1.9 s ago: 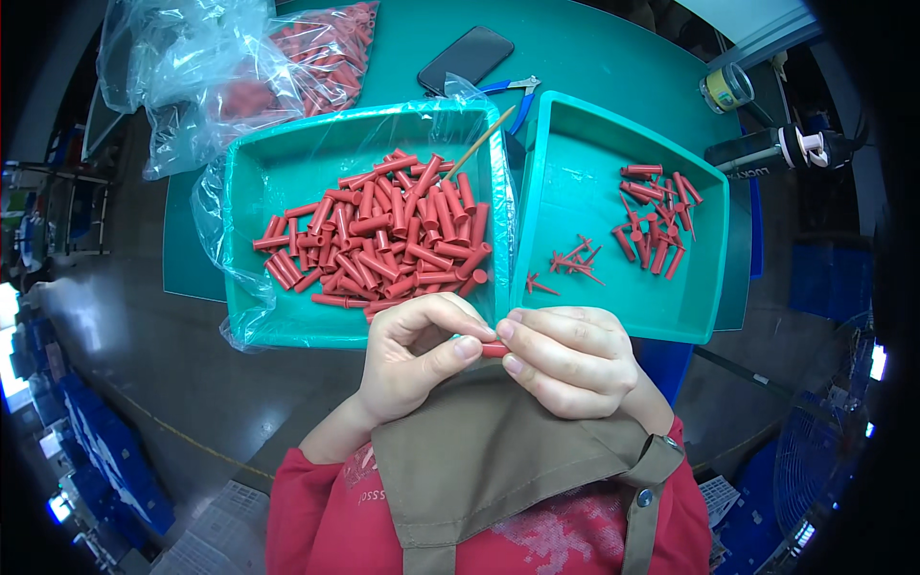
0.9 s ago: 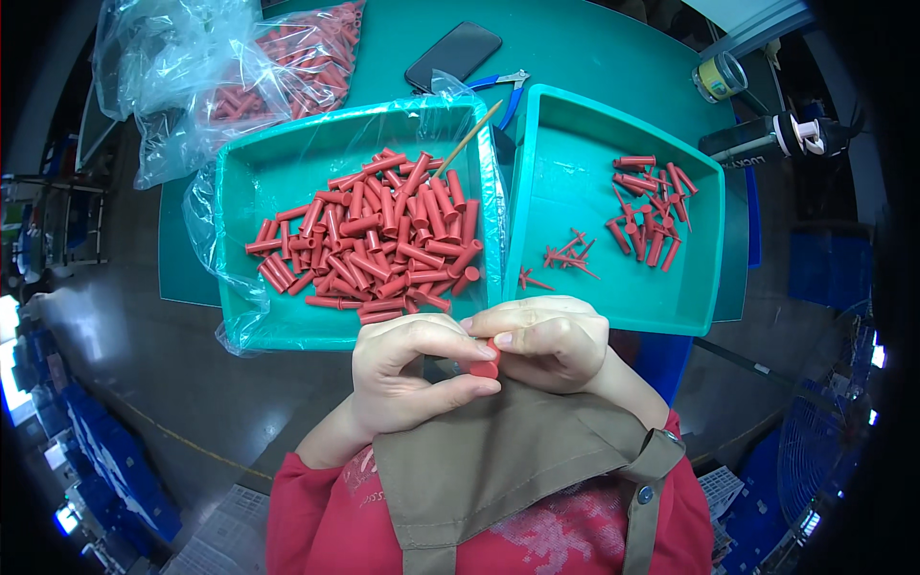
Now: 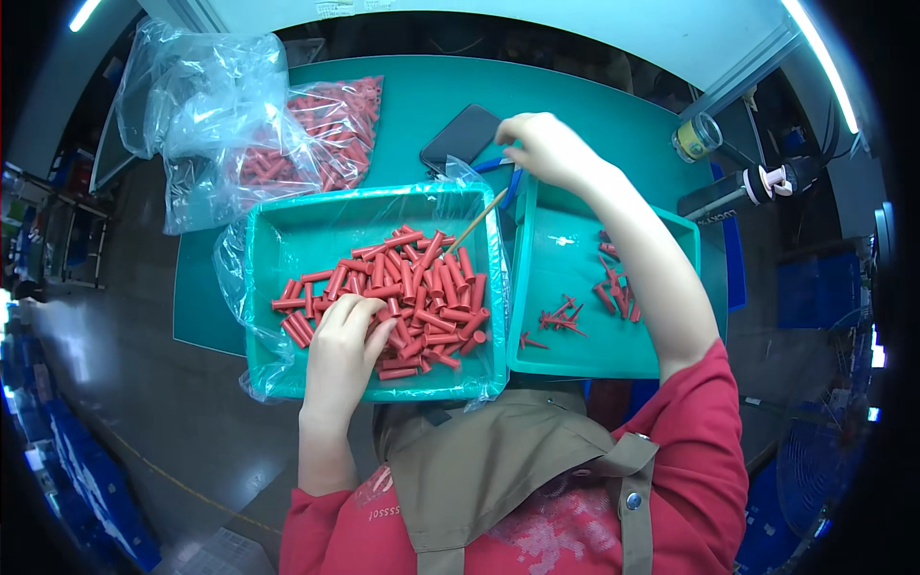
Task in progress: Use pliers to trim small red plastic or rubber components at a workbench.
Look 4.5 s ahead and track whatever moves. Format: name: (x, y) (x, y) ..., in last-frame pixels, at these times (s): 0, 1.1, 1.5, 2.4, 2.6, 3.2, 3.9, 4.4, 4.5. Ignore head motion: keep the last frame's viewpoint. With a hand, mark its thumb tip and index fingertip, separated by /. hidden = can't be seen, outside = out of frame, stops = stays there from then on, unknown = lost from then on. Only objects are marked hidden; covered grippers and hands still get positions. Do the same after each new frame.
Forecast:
blue-handled cutters: (507, 167) (603, 340) (594, 360) (634, 334) (590, 327) (538, 344) (534, 343) stops
red plastic sprue with molded tubes: (611, 290) (611, 290) (611, 290) (568, 290) (525, 308) (490, 321) stops
left hand: (392, 328)/(380, 307) (555, 360)/(583, 309) (557, 372)/(577, 337) (537, 274)/(541, 268) (483, 302)/(485, 297) (444, 319)/(441, 316) unknown
right hand: (511, 153)/(505, 141) (601, 331)/(623, 313) (575, 403)/(595, 331) (640, 356)/(645, 321) (608, 339)/(609, 303) (554, 344)/(542, 306) (553, 335)/(539, 296) stops

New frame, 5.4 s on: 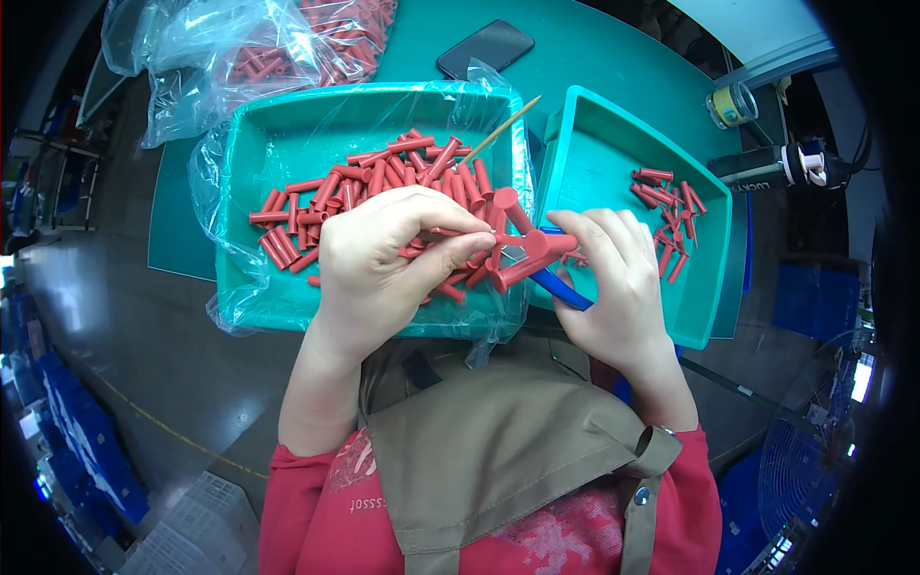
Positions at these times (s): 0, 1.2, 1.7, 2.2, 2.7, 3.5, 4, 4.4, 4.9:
blue-handled cutters: (549, 270) (554, 234) (550, 246) (548, 250) (544, 255) (536, 256) (533, 275) (530, 280) (526, 286)
red plastic sprue with molded tubes: (509, 241) (496, 231) (509, 249) (506, 254) (506, 255) (498, 249) (497, 263) (500, 263) (512, 268)
left hand: (475, 242)/(471, 230) (454, 228)/(455, 210) (473, 254)/(481, 229) (471, 254)/(482, 235) (472, 256)/(480, 237) (459, 249)/(458, 234) (467, 269)/(462, 248) (463, 275)/(467, 248) (473, 281)/(480, 254)
right hand: (571, 277)/(559, 221) (585, 251)/(571, 202) (558, 261)/(549, 204) (558, 261)/(548, 203) (572, 264)/(552, 211) (562, 268)/(544, 208) (571, 277)/(547, 231) (576, 280)/(551, 241) (564, 282)/(545, 248)

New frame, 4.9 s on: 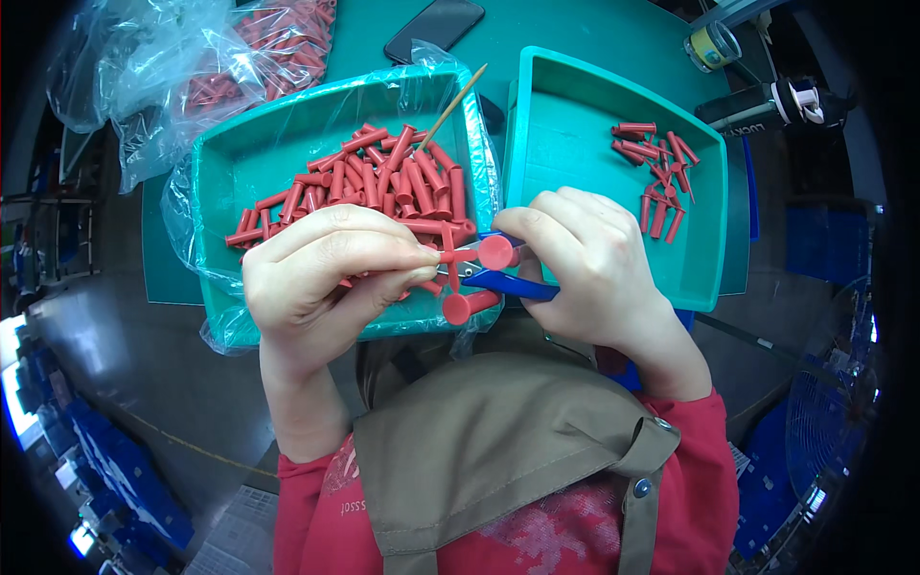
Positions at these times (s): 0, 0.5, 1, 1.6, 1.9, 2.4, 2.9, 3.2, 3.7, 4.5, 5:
blue-handled cutters: (497, 270) (568, 245) (524, 219) (510, 228) (513, 228) (521, 227) (532, 239) (532, 242) (513, 248) (637, 180) (571, 272)
red plastic sprue with molded tubes: (460, 260) (450, 237) (467, 242) (466, 234) (466, 233) (468, 234) (480, 244) (481, 248) (470, 244) (564, 159) (564, 159)
left hand: (427, 277)/(422, 250) (408, 252)/(412, 227) (423, 258)/(434, 234) (423, 240)/(428, 223) (425, 238)/(430, 222) (422, 240)/(435, 217) (433, 263)/(449, 246) (442, 268)/(452, 250) (435, 264)/(436, 247) (439, 286)/(406, 291) (470, 343)/(460, 317)
right hand: (541, 260)/(510, 228) (602, 249)/(578, 196) (573, 228)/(545, 172) (569, 226)/(527, 169) (573, 225)/(532, 174) (563, 229)/(540, 184) (553, 255)/(526, 193) (551, 258)/(521, 197) (546, 248)/(519, 211) (605, 198)/(624, 167) (500, 338)/(523, 282)

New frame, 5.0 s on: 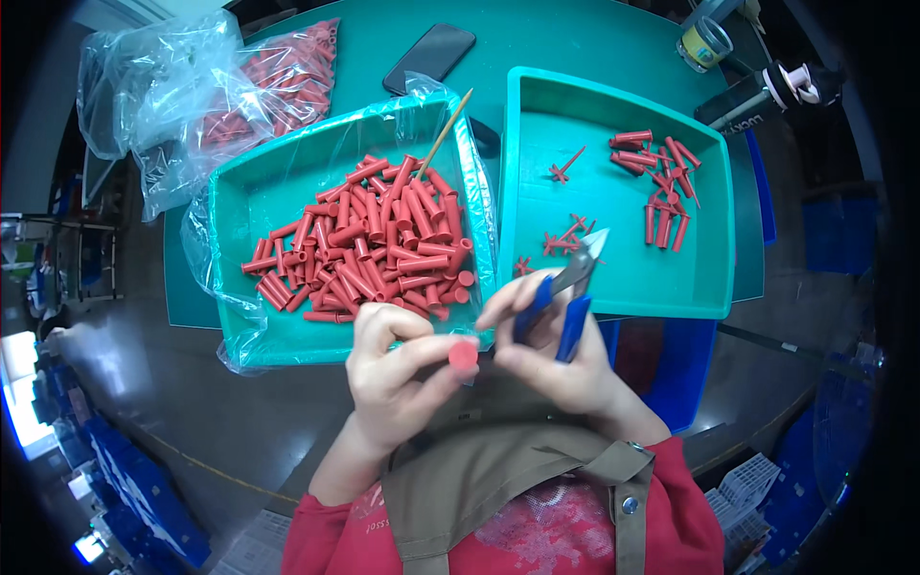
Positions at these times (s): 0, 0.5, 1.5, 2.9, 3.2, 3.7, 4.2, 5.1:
blue-handled cutters: (569, 285) (577, 320) (593, 362) (598, 325) (611, 380) (609, 351) (611, 395) (549, 303)
red flanged plastic tube: (463, 355) (478, 385) (485, 388) (472, 349) (478, 362) (485, 369) (484, 375) (478, 311)
left hand: (473, 361)/(461, 335) (479, 405)/(465, 367) (483, 402)/(468, 373) (456, 369)/(440, 338) (464, 384)/(445, 349) (469, 384)/(458, 359) (451, 369)/(441, 365) (377, 301)/(372, 282)
right hand: (501, 355)/(522, 298) (489, 401)/(518, 339) (492, 405)/(530, 363) (490, 363)/(537, 319) (494, 371)/(544, 347) (502, 377)/(540, 341) (493, 382)/(537, 364) (496, 326)/(512, 295)

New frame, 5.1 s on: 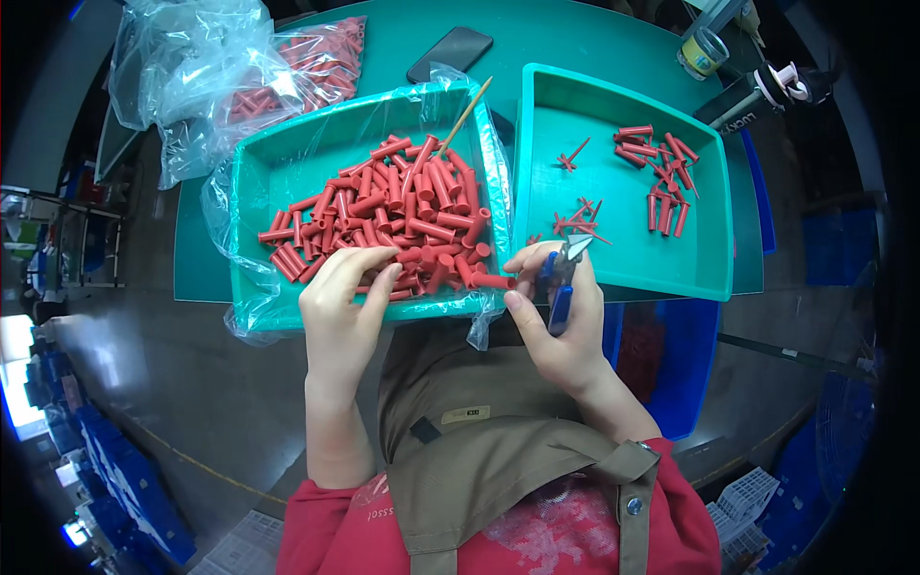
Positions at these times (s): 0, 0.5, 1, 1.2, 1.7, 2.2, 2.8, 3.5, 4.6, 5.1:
blue-handled cutters: (561, 276) (562, 281) (536, 274) (497, 271) (658, 198) (609, 208) stops
red-handled cutters: hidden (742, 239) (742, 239) (742, 239) (742, 239) (742, 239) (715, 214) (651, 259) (543, 294) (533, 288)
red plastic sprue with molded tubes: (635, 144) (635, 144) (635, 144) (635, 144) (635, 144) (635, 144) (651, 148) (537, 225) (500, 278) (484, 272)
red flanged plastic tube: (493, 282) (449, 321) (454, 338) (453, 355) hidden hidden hidden hidden hidden hidden
left hand: (394, 274)/(390, 253) (416, 336)/(407, 310) (437, 347)/(434, 339) (434, 364)/(442, 363) (351, 269)/(352, 248) (553, 221)/(584, 194) (631, 155)/(631, 149) (468, 238)/(480, 222) (454, 291)/(463, 274) (442, 281)/(444, 268)
right hand: (510, 298)/(527, 265) (471, 335)/(500, 282) (463, 335)/(480, 292) (461, 334)/(464, 297) (632, 223)/(652, 181) (726, 222)/(737, 206) (696, 238)/(712, 222) (661, 274)/(653, 237) (591, 283)/(565, 249) (583, 276)/(548, 240)

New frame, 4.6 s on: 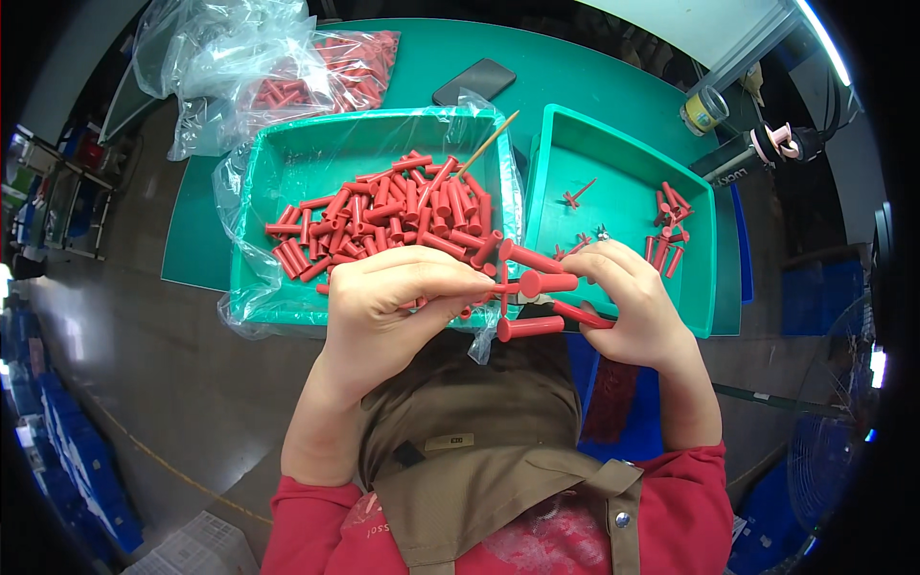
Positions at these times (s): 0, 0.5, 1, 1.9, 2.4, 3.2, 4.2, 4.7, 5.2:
red-handled cutters: (561, 303) (550, 299) (551, 262) (535, 301) (528, 300) (525, 299) (532, 295) (522, 282) (536, 257)
red plastic sprue with molded tubes: (520, 287) (508, 280) (488, 258) (493, 269) (496, 272) (470, 251) (476, 258) (479, 262) (455, 241)
left hand: (470, 299)/(484, 281) (460, 288)/(468, 274) (437, 269)/(443, 256) (451, 280)/(453, 266) (458, 284)/(459, 268) (437, 259)/(438, 244) unknown
right hand: (588, 308)/(571, 272) (581, 301)/(555, 263) (583, 277)/(561, 238) (582, 310)/(553, 264) (571, 313)/(541, 268) (560, 311)/(534, 276) (578, 311)/(537, 268) (566, 297)/(528, 263) (581, 278)/(552, 239)

